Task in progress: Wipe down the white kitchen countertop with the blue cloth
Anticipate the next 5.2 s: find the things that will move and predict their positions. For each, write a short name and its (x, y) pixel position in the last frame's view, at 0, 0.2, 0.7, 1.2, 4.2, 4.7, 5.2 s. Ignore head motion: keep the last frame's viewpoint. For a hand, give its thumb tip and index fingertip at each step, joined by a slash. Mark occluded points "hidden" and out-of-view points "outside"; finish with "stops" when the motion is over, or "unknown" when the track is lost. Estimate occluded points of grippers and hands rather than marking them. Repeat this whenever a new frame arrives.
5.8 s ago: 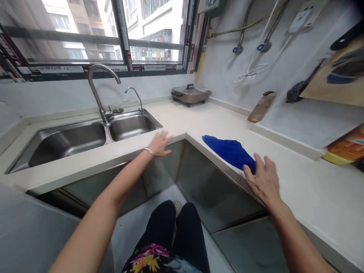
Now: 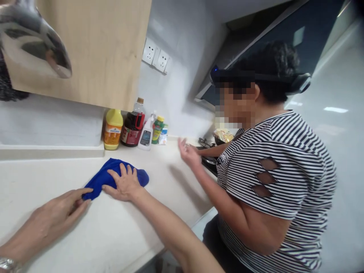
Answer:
blue cloth: (114, 174) (113, 176) (111, 178) (120, 180) hidden hidden outside
left hand: (88, 200)/(91, 194) (86, 200)/(89, 195) (86, 198)/(87, 199) outside unknown
right hand: (100, 189)/(108, 170) (101, 192)/(109, 172) (104, 186)/(109, 175) (109, 183)/(113, 179) unknown

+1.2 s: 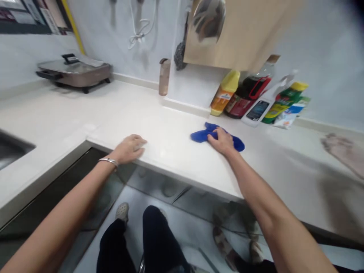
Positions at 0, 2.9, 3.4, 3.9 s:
blue cloth: (215, 136) hidden hidden (155, 202)
left hand: (143, 149)/(146, 143) (100, 251)/(113, 239) (109, 248)/(120, 236) (114, 239)/(121, 230)

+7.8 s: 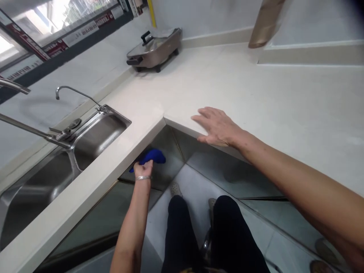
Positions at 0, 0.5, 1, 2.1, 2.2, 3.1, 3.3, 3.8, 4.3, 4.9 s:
blue cloth: hidden hidden hidden (301, 58) (304, 92) outside outside (238, 70) (171, 105) (312, 142)
right hand: (194, 138)/(189, 121) (197, 139)/(192, 119) (196, 139)/(189, 119) outside/(347, 55) (357, 117)/(323, 99) (353, 124)/outside (344, 95)/outside (222, 77)/(238, 70) (171, 113)/(172, 101) (318, 156)/(311, 132)

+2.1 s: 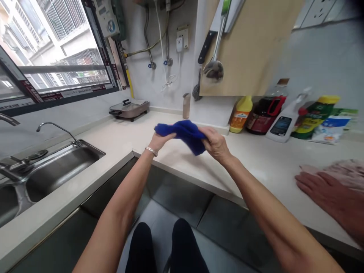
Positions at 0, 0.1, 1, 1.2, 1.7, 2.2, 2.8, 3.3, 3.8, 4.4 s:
blue cloth: (183, 133) (190, 143) (225, 155) (224, 145) (180, 130) (141, 145) (209, 167) (205, 149) (144, 142) (62, 202)
left hand: (176, 138)/(172, 130) (173, 147)/(170, 136) (118, 161)/(122, 160) (120, 161)/(122, 161) (119, 162)/(122, 163) (118, 161)/(122, 164) (113, 160)/(118, 162) (95, 180)/(96, 176) unknown
right hand: (201, 142)/(194, 134) (204, 153)/(196, 147) (220, 159)/(225, 152) (217, 146)/(225, 143) (172, 132)/(180, 130) (140, 150)/(142, 142) (211, 174)/(208, 162) (201, 152)/(204, 146) (139, 146)/(144, 140) (52, 220)/(55, 201)

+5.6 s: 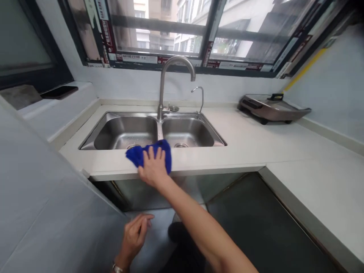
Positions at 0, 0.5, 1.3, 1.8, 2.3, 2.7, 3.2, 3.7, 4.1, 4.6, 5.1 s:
blue cloth: (149, 155) (161, 158) (294, 183) outside (335, 193) (329, 163) outside outside outside outside (358, 197)
left hand: (147, 220)/(155, 219) (154, 211)/(163, 209) (220, 160)/(214, 163) (246, 157)/(240, 154) (248, 160)/(242, 154) (249, 159)/(241, 154) (249, 148)/(233, 151) (250, 150)/(234, 156) (251, 152)/(235, 157) (248, 153)/(233, 158) (248, 152)/(233, 157)
right hand: (139, 168)/(145, 151) (160, 172)/(157, 156) (293, 192)/(291, 180) outside (330, 198)/(333, 189) (320, 163)/(330, 161) outside outside outside outside (342, 193)/(355, 194)

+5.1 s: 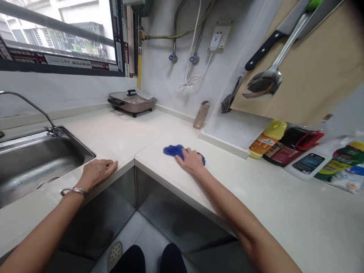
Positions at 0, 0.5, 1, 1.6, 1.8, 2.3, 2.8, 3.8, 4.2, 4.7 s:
blue cloth: (183, 154) (234, 199) (285, 245) (248, 201) (273, 205) outside (223, 215) (163, 175) (213, 211) outside
left hand: (117, 163)/(109, 174) (127, 163)/(121, 168) (140, 156)/(135, 157) (143, 156)/(134, 161) (144, 156)/(134, 160) (142, 156)/(134, 159) (144, 157)/(135, 160) (137, 151)/(134, 158) stops
right hand: (177, 157)/(182, 152) (232, 205)/(235, 195) (287, 258)/(288, 246) (251, 205)/(248, 190) (273, 208)/(270, 195) outside/(322, 272) (225, 224)/(216, 203) (160, 185)/(151, 172) (215, 227)/(204, 219) outside

